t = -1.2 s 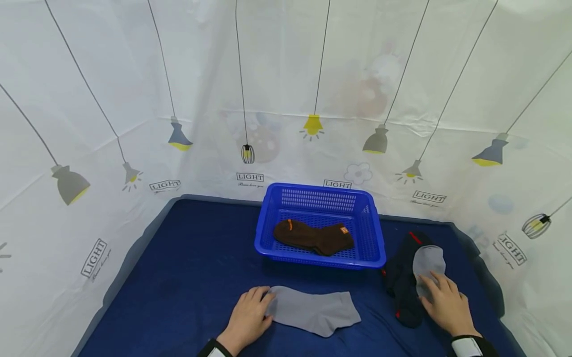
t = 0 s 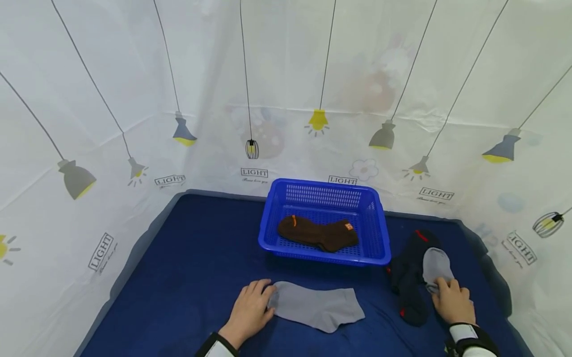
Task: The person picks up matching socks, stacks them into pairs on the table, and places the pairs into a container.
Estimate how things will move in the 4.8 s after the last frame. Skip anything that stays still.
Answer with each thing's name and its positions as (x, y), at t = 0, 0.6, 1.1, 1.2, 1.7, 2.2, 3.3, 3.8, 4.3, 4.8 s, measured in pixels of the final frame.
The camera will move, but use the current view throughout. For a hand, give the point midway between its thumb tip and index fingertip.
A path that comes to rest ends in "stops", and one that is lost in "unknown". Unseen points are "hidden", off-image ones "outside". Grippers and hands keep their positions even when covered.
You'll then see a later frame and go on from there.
gray sock: (438, 271) (431, 269) (404, 274) (395, 275) (355, 276) (320, 274) (313, 291) (318, 297) (324, 299) (328, 301)
left hand: (276, 292) (275, 292) (275, 292) (275, 291) (275, 292) (272, 292) (272, 293) (274, 292) (286, 287) (299, 281)
right hand: (429, 284) (432, 277) (408, 283) (402, 282) (365, 273) (332, 269) (326, 292) (332, 300) (348, 294) (356, 301)

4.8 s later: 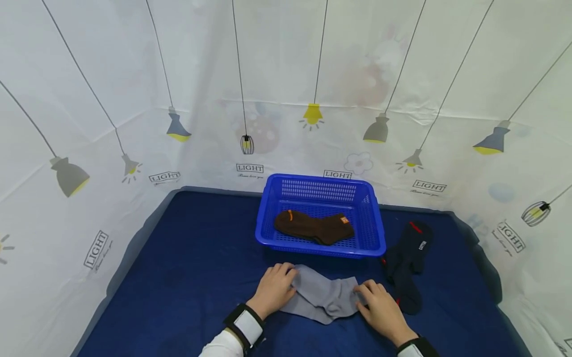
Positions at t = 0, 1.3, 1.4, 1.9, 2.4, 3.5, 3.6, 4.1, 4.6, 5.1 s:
gray sock: (324, 293) (324, 293) (323, 293) (317, 295) (315, 300) stops
left hand: (296, 275) (296, 271) (294, 272) (281, 284) (278, 291) (276, 285) stops

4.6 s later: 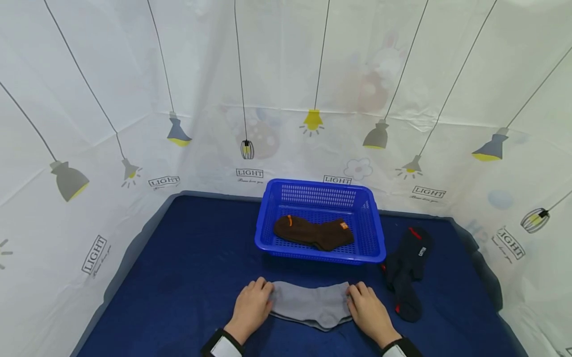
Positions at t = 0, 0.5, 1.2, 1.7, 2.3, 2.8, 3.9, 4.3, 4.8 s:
left hand: (273, 290) (272, 294) (276, 301) (274, 301) (279, 297) (282, 298) (280, 295) (280, 296) (272, 290)
right hand: (346, 293) (346, 302) (336, 313) (340, 315) (334, 310) (324, 310) (321, 315) (321, 314) (350, 303)

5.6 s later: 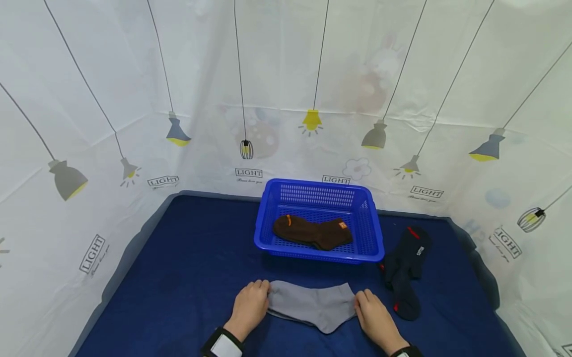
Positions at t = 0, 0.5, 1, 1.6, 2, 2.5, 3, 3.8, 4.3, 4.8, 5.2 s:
gray sock: (313, 303) (312, 304) (311, 304) (310, 304) (311, 303) (311, 304) (310, 304) (311, 305) (313, 300) (315, 292) (316, 286)
gray sock: (311, 323) hidden hidden hidden hidden hidden hidden (311, 314) (313, 308) (315, 300) (316, 294)
left hand: (268, 289) (269, 289) (270, 289) (271, 290) (270, 290) (271, 289) (272, 291) (271, 291) (272, 288) (273, 282) (272, 276)
right hand: (353, 300) (350, 299) (343, 293) (344, 291) (343, 291) (343, 291) (342, 291) (343, 292) (348, 286) (352, 280) (354, 274)

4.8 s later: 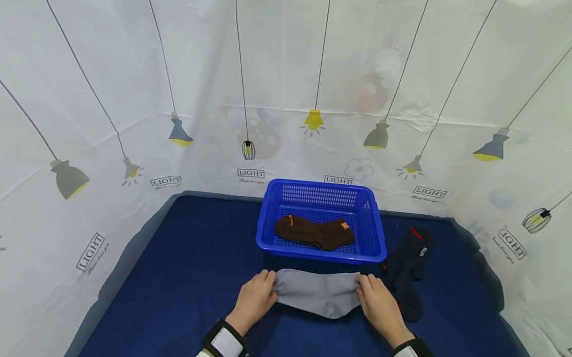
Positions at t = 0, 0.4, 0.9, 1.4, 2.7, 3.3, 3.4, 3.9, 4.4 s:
gray sock: (317, 293) (318, 286) (319, 271) (319, 248) (321, 215) (318, 222) (318, 222) (318, 225) (318, 228)
gray sock: (317, 300) (318, 294) (319, 279) (319, 256) (321, 223) (319, 230) (318, 230) (318, 233) (318, 235)
left hand: (274, 282) (274, 276) (274, 260) (275, 239) (286, 204) (289, 204) (289, 204) (291, 206) (293, 207)
right hand: (354, 281) (357, 274) (359, 261) (359, 241) (351, 206) (341, 211) stops

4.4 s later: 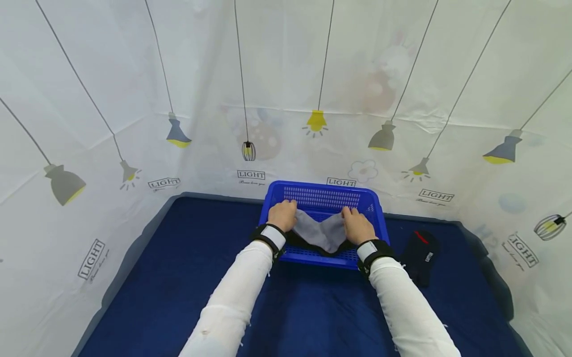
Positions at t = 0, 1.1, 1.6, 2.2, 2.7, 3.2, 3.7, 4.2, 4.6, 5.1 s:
left hand: (295, 210) (291, 219) (293, 228) (293, 231) (294, 227) (298, 222) (298, 230) (301, 249) (296, 265) (288, 289)
right hand: (342, 218) (340, 227) (331, 238) (332, 242) (329, 229) (324, 224) (318, 239) (316, 254) (321, 271) (324, 287)

